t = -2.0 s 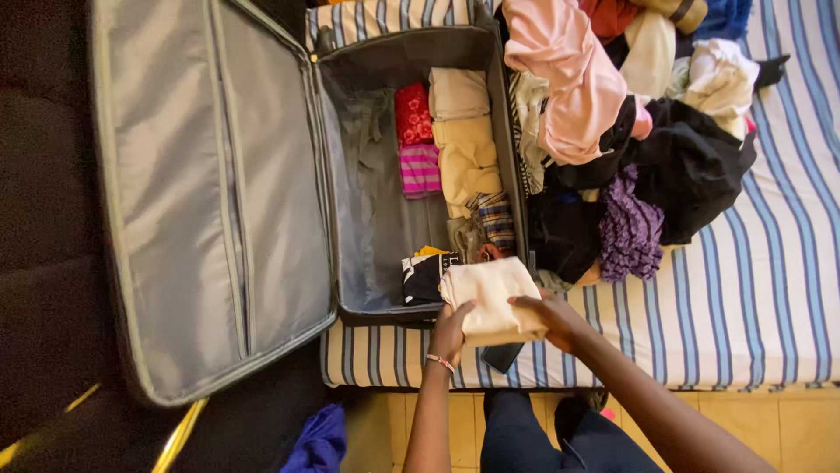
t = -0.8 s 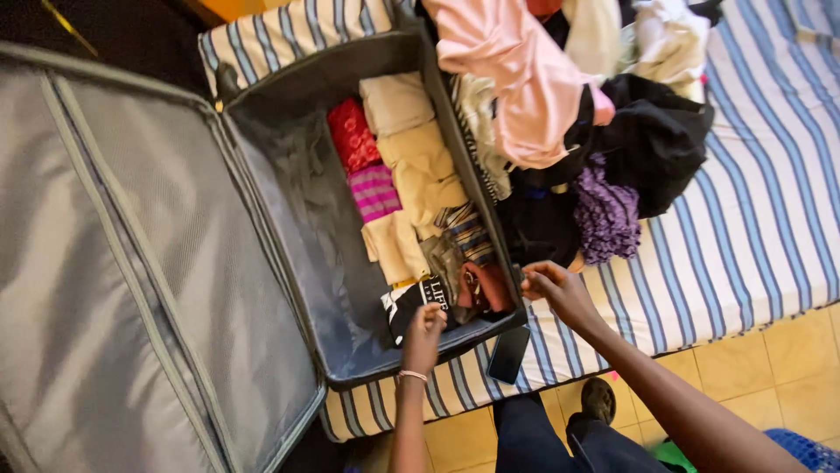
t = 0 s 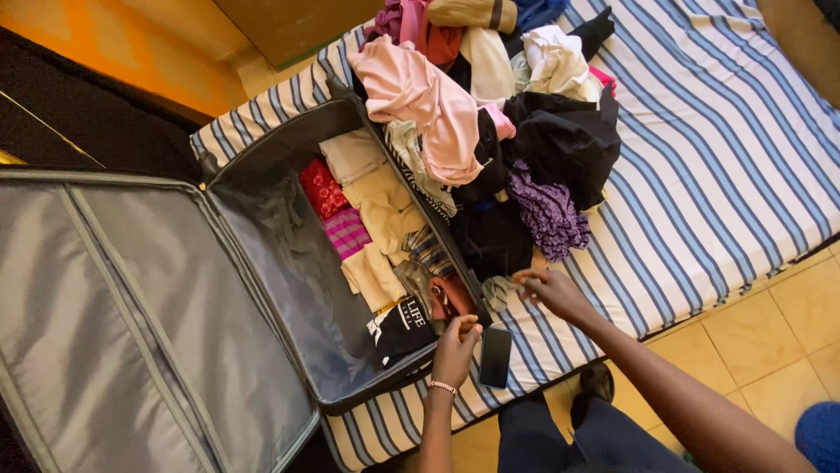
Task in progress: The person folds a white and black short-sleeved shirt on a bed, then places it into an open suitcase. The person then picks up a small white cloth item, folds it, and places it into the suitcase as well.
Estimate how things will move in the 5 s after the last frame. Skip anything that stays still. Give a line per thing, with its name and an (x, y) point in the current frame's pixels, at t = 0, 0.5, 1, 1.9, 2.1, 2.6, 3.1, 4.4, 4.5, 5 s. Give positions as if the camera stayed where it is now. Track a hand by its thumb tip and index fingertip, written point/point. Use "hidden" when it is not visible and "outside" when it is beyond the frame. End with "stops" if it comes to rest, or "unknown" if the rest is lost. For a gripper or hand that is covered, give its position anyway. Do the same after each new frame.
black and grey-white short-sleeved shirt: (486, 160) (486, 160) (486, 160) (465, 163) (477, 179) (567, 345) (795, 335) outside outside outside
left hand: (479, 327)/(475, 321) (472, 360)/(472, 353) (543, 336)/(542, 332) (491, 187)/(472, 173) (484, 201)/(483, 201) (597, 367)/(599, 361) (691, 344)/(705, 359) outside outside outside
right hand: (522, 279)/(515, 278) (517, 184)/(515, 169) (572, 274)/(567, 268) (571, 286)/(564, 284) (587, 294)/(575, 291) (572, 314)/(566, 302) (793, 402)/(788, 369) outside outside outside

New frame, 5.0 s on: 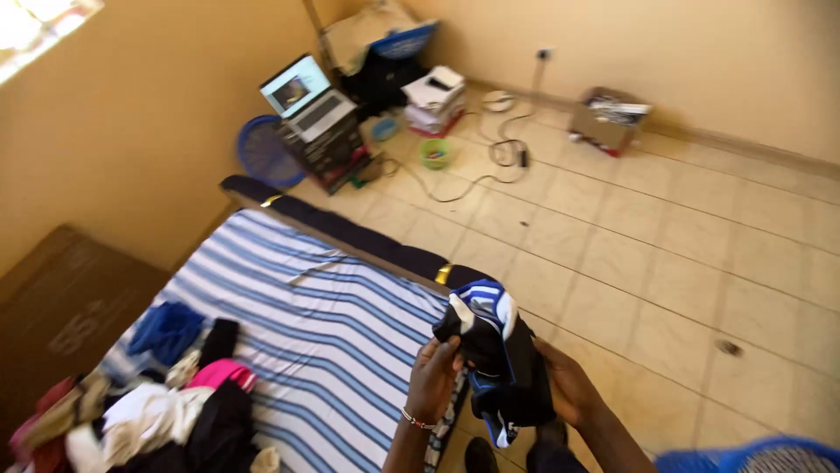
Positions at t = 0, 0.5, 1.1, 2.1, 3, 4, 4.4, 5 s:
black and grey-white short-sleeved shirt: (499, 361) (470, 248) (421, 283) (349, 316) (349, 319) (354, 332) (349, 326) (317, 324)
left hand: (452, 342)/(462, 339) (454, 253)/(458, 244) (349, 320)/(361, 324) (374, 318)/(361, 302) (341, 293)/(361, 296) (381, 327)/(383, 319) (347, 301)/(365, 295) (309, 293)/(332, 284)
right hand: (535, 341)/(510, 340) (482, 262)/(468, 253) (421, 235)/(411, 246) (383, 279)/(370, 286) (363, 276)/(359, 281) (374, 296)/(372, 300) (368, 284)/(368, 298) (368, 265)/(367, 271)

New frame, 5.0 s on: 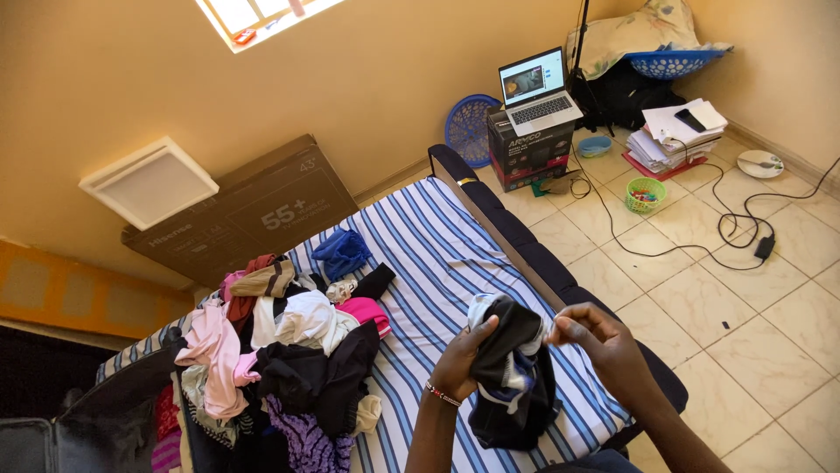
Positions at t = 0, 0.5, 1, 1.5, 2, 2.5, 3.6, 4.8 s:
black and grey-white short-sleeved shirt: (512, 372) (525, 373) (515, 361) (535, 366) (530, 363) (513, 399) (537, 376) (524, 381)
left hand: (491, 317)/(509, 316) (502, 329)/(525, 333) (487, 321)/(505, 312) (489, 363)/(496, 361) (448, 343)/(463, 350) (525, 356)/(520, 363) (533, 344)/(548, 356) (532, 364)/(520, 349)
right hand: (563, 321)/(554, 323) (549, 357)/(537, 356) (525, 376)/(529, 383) (591, 309)/(560, 315) (610, 312)/(587, 317) (526, 374)/(524, 355) (549, 373)/(542, 377) (551, 349)/(529, 355)

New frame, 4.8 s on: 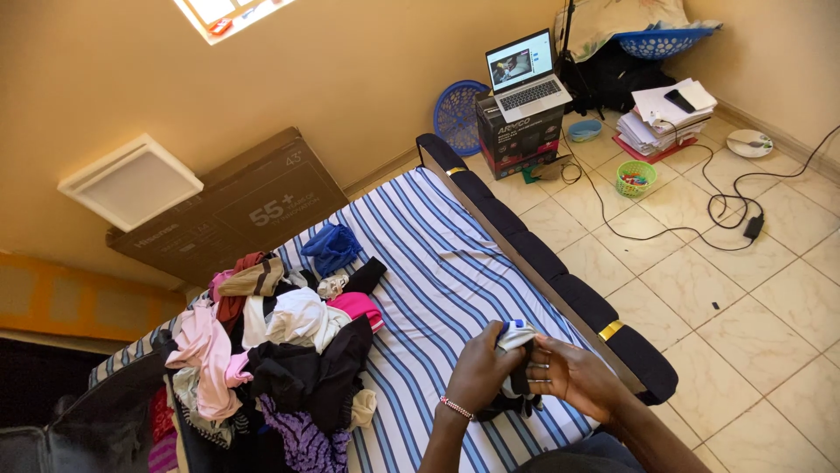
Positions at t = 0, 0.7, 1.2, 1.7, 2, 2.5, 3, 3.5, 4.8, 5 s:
black and grey-white short-sleeved shirt: (514, 368) (534, 363) (519, 362) (519, 340) (534, 334) (543, 328) (504, 360) (550, 393) (519, 379) (505, 367)
left hand: (521, 351)/(510, 337) (521, 333)/(517, 330) (514, 326)/(505, 327) (464, 326)/(459, 325) (517, 367)/(512, 336) (473, 323)/(469, 318) (504, 324)/(518, 335) (549, 408)/(539, 396) (500, 316)/(513, 320) (500, 315)/(506, 311)
right hand: (541, 335)/(519, 343) (546, 343)/(522, 348) (556, 338)/(534, 338) (587, 301)/(536, 297) (591, 297)/(534, 293) (674, 286)/(625, 272) (542, 345)/(544, 287) (545, 326)/(534, 335) (559, 314)/(554, 317) (537, 340)/(530, 337)

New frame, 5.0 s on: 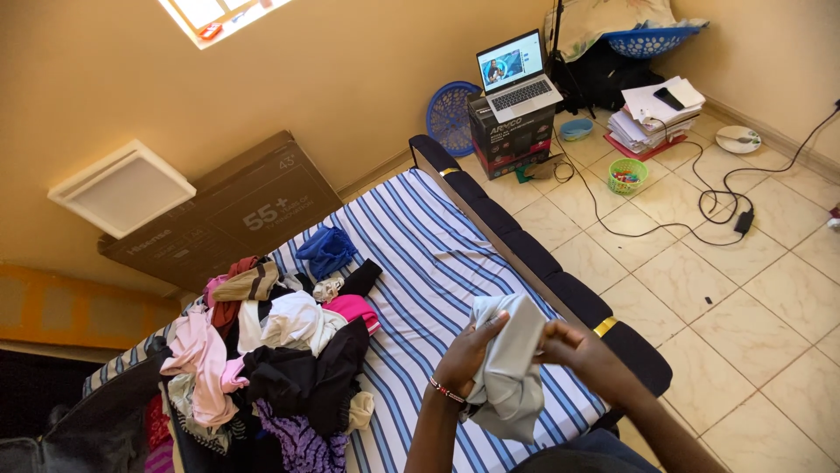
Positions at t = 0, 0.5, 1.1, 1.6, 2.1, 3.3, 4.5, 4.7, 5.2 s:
black and grey-white short-sleeved shirt: (507, 368) (519, 371) (535, 350) (560, 365) (556, 364) (534, 387) (605, 312) (616, 318) (579, 303)
left hand: (502, 315)/(508, 312) (489, 318)/(516, 320) (498, 337)/(499, 338) (533, 348)/(531, 343) (543, 334)/(539, 333) (552, 351)/(534, 324) (413, 324)/(418, 307) (425, 338)/(425, 319) (417, 399)/(418, 368)
right hand: (538, 340)/(531, 338) (528, 368)/(525, 353) (570, 311)/(547, 321) (576, 309)/(558, 320) (582, 295)/(562, 311) (535, 350)/(526, 333) (704, 205)/(701, 202) (709, 254)/(703, 228) (699, 206)/(675, 192)

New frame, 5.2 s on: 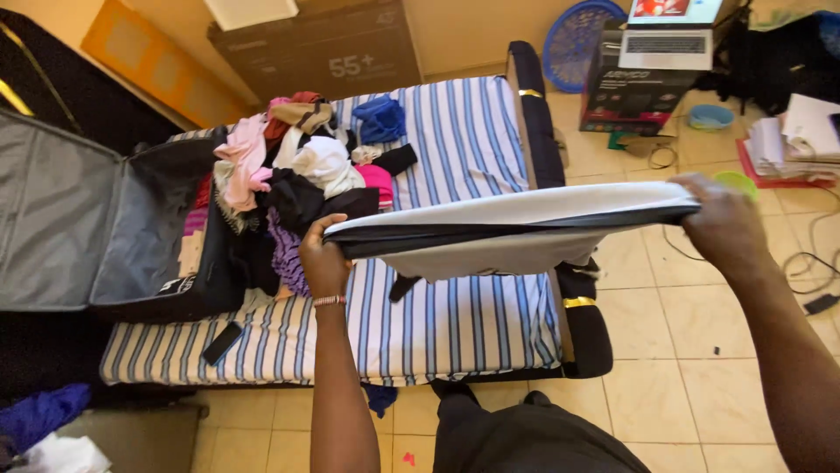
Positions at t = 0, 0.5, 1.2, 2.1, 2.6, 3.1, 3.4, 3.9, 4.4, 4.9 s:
black and grey-white short-sleeved shirt: (505, 236) (438, 295) (430, 256) (360, 206) (354, 220) (401, 241) (403, 231) (431, 194) (441, 152) (438, 149)
left hand: (333, 241)/(344, 218) (379, 259)/(387, 260) (366, 188)/(375, 186) (315, 144)/(322, 141) (314, 144)/(319, 142) (302, 136)/(305, 135) (326, 160)/(340, 160) (308, 168)/(309, 160) (297, 118)/(279, 105) (294, 157)/(289, 160)
right hand: (682, 207)/(669, 183) (539, 247)/(533, 235) (485, 289)/(492, 296) (529, 177)/(520, 181) (454, 227)/(464, 203) (456, 241)/(454, 250) (487, 187)/(481, 193) (550, 139)/(551, 149) (577, 82)/(571, 80) (588, 123)/(590, 126)

